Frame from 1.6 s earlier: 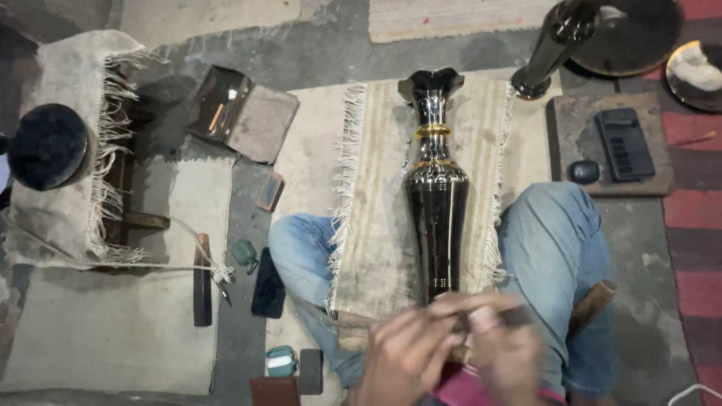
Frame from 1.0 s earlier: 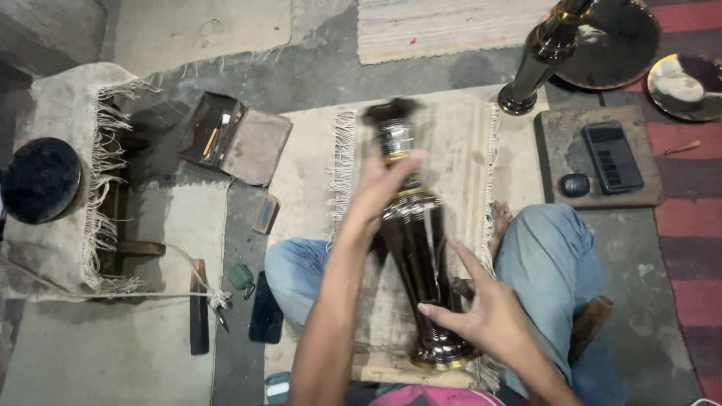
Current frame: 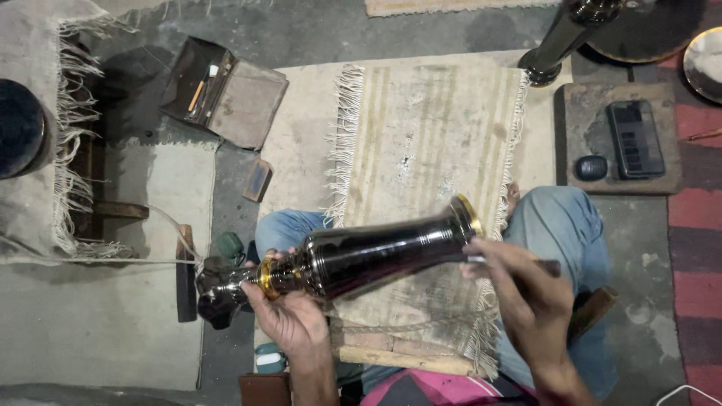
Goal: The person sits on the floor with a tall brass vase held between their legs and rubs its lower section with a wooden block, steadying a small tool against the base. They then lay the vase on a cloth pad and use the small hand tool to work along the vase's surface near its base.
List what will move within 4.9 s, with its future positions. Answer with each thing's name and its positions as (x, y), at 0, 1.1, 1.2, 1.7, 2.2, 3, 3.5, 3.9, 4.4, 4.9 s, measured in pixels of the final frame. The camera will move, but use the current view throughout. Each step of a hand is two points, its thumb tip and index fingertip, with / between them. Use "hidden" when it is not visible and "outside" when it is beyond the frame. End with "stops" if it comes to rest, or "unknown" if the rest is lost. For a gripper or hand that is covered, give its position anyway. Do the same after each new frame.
tall black and gold brass vase: (344, 262) (333, 292) (330, 295) (306, 285) (304, 281) (323, 306) stops
small dark-handled engraving tool: (517, 265) (506, 267) (511, 277) (488, 293) (493, 277) (512, 261) (501, 264) stops
left hand: (243, 290)/(250, 264) (187, 345)/(225, 305) (184, 348)/(221, 304) (156, 311)/(168, 257) (161, 297)/(156, 251) (187, 352)/(145, 333) (190, 360)/(146, 337) (187, 360)/(157, 334) (188, 354)/(161, 334) (184, 352)/(160, 331)
right hand: (485, 268)/(490, 243) (461, 277)/(470, 254) (463, 278)/(473, 259) (447, 281)/(453, 273) (450, 279)/(457, 268) (469, 279)/(468, 262) (467, 281)/(463, 268) stops

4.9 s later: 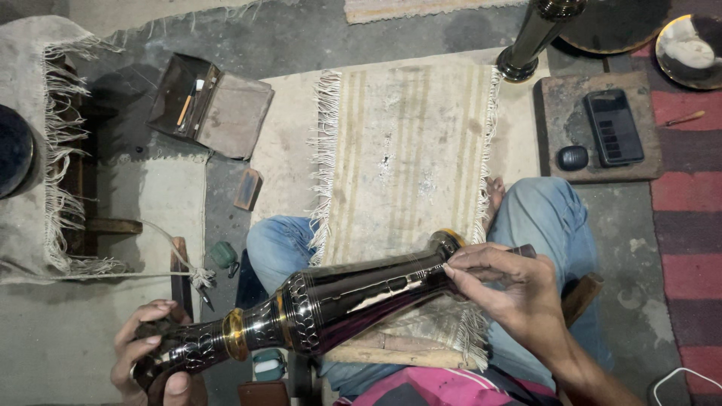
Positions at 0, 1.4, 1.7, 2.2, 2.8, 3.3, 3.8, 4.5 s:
tall black and gold brass vase: (314, 311) (308, 300) (307, 295) (304, 285) (304, 276) (304, 269) (303, 262) (305, 253)
small dark-handled engraving tool: (491, 258) (489, 272) (487, 273) (485, 273) (483, 261) (481, 261) (480, 258) (478, 252)
left hand: (179, 362)/(155, 342) (161, 335)/(150, 306) (162, 332)/(151, 296) (157, 314)/(156, 275) (146, 314)/(152, 268) (144, 297)/(156, 257) (140, 276)/(158, 239) (135, 255)/(163, 219)
right hand: (455, 275)/(450, 263) (449, 286)/(449, 275) (448, 283)/(449, 271) (446, 283)/(448, 271) (442, 269)/(451, 258) (441, 267)/(447, 256) (440, 263)/(447, 253) (438, 256)/(445, 246)

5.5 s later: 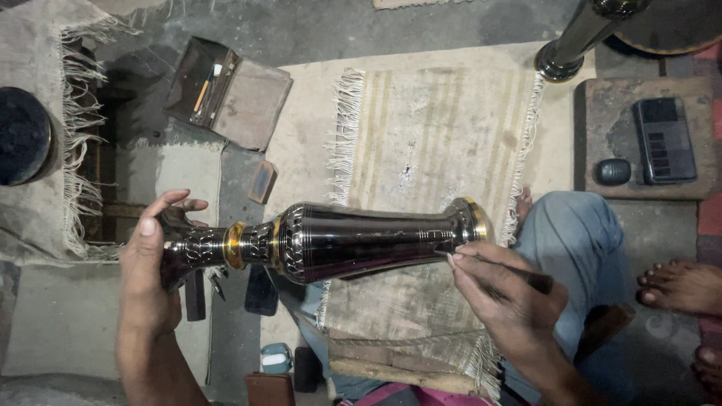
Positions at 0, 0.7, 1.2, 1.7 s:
tall black and gold brass vase: (318, 242) (317, 229) stops
right hand: (450, 267)/(458, 260) (453, 259)/(463, 249) (454, 254)/(462, 243) (452, 253)/(461, 241)

